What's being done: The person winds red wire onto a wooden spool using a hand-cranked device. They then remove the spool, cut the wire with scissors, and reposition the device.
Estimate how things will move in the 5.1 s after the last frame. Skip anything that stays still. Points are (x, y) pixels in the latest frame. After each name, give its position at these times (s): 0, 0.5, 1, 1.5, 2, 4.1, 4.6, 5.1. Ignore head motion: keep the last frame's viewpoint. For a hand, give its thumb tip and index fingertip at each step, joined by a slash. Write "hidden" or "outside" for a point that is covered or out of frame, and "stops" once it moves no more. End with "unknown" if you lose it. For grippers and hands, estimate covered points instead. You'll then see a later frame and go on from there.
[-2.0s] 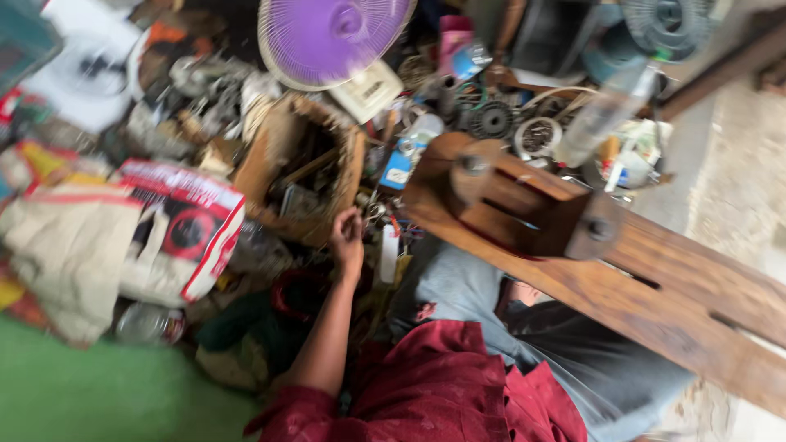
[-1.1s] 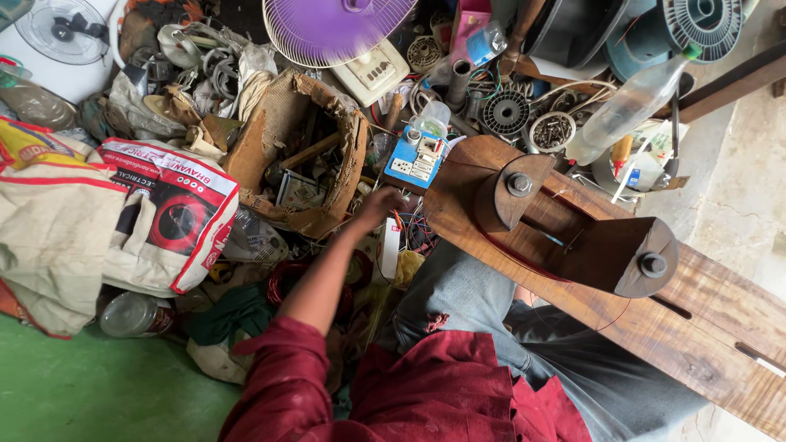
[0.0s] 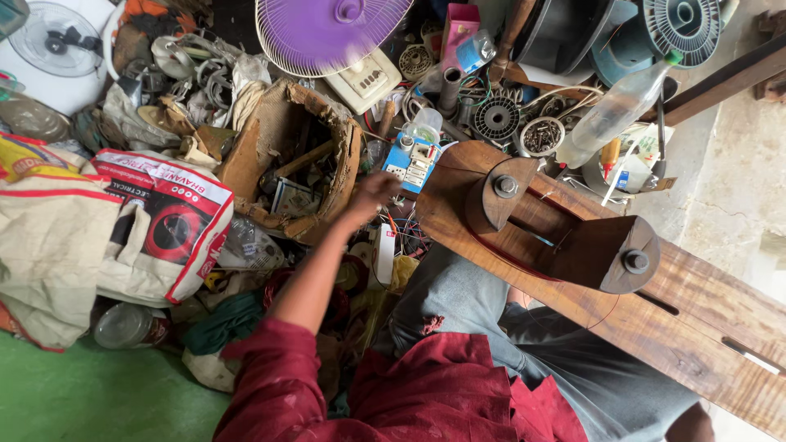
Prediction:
thin white string: hidden hidden (378, 128) (356, 136) (331, 145) outside outside outside
left hand: (406, 188)/(408, 189) (410, 223)/(413, 229) (348, 99)/(356, 123) (317, 66)/(336, 75) (281, 65)/(293, 88) outside/(418, 3) (469, 43)/(462, 28) (446, 125)/(441, 105)
right hand: (635, 383)/(653, 371) (650, 400)/(659, 385) (655, 366)/(641, 335) (434, 151)/(435, 121) (372, 158)/(376, 95) unknown

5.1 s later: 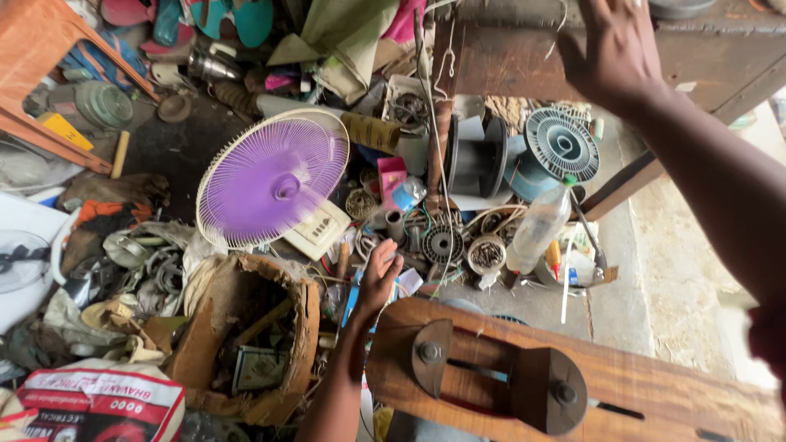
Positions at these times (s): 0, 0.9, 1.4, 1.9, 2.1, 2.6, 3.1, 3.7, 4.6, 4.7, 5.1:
wooden coil-winding board with red wire: (543, 381) (543, 381) (543, 381) (543, 381) (543, 381) (543, 381) (543, 381) (543, 381) (584, 355) (560, 326) (438, 324)
thin white string: (437, 141) (396, 155) (415, 161) (446, 170) (356, 262) (223, 360) (278, 401) (325, 386) hidden hidden hidden
left hand: (401, 257)/(393, 237) (326, 231)/(331, 233) (329, 269)/(337, 273) (327, 230)/(298, 196) (348, 225)/(325, 179) (147, 379)/(130, 366) (226, 385)/(219, 347) (282, 371)/(266, 350) (344, 322)/(356, 299) (323, 312)/(340, 286) (174, 411)/(120, 342)
right hand: (553, 54)/outside (560, 174)/(575, 114) (566, 25)/(562, 22) (422, 82)/(403, 78) (328, 221)/(320, 214) (461, 284)/(432, 237) (567, 314)/(550, 274) (658, 308)/(656, 306) (635, 279)/(638, 304) (667, 264)/(658, 287) (583, 225)/(560, 228)

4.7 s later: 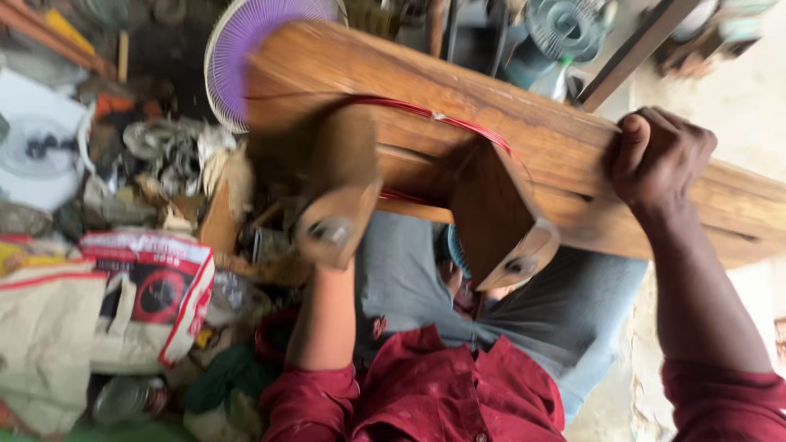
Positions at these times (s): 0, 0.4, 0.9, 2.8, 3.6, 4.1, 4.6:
wooden coil-winding board with red wire: (528, 166) (413, 104) (369, 113) (495, 38) hidden (424, 53) hidden
left hand: (327, 187)/(342, 169) (208, 184)/(159, 140) (298, 163)/(220, 146) (411, 60)/(397, 17) (455, 53)/(415, 20) outside (247, 41)/(370, 71)
right hand: (635, 117)/(628, 148) (565, 87)/(545, 97) (467, 124)/(441, 133) (552, 70)/(557, 51) (466, 96)/(451, 88) (445, 122)/(442, 110) (434, 210)/(434, 211)

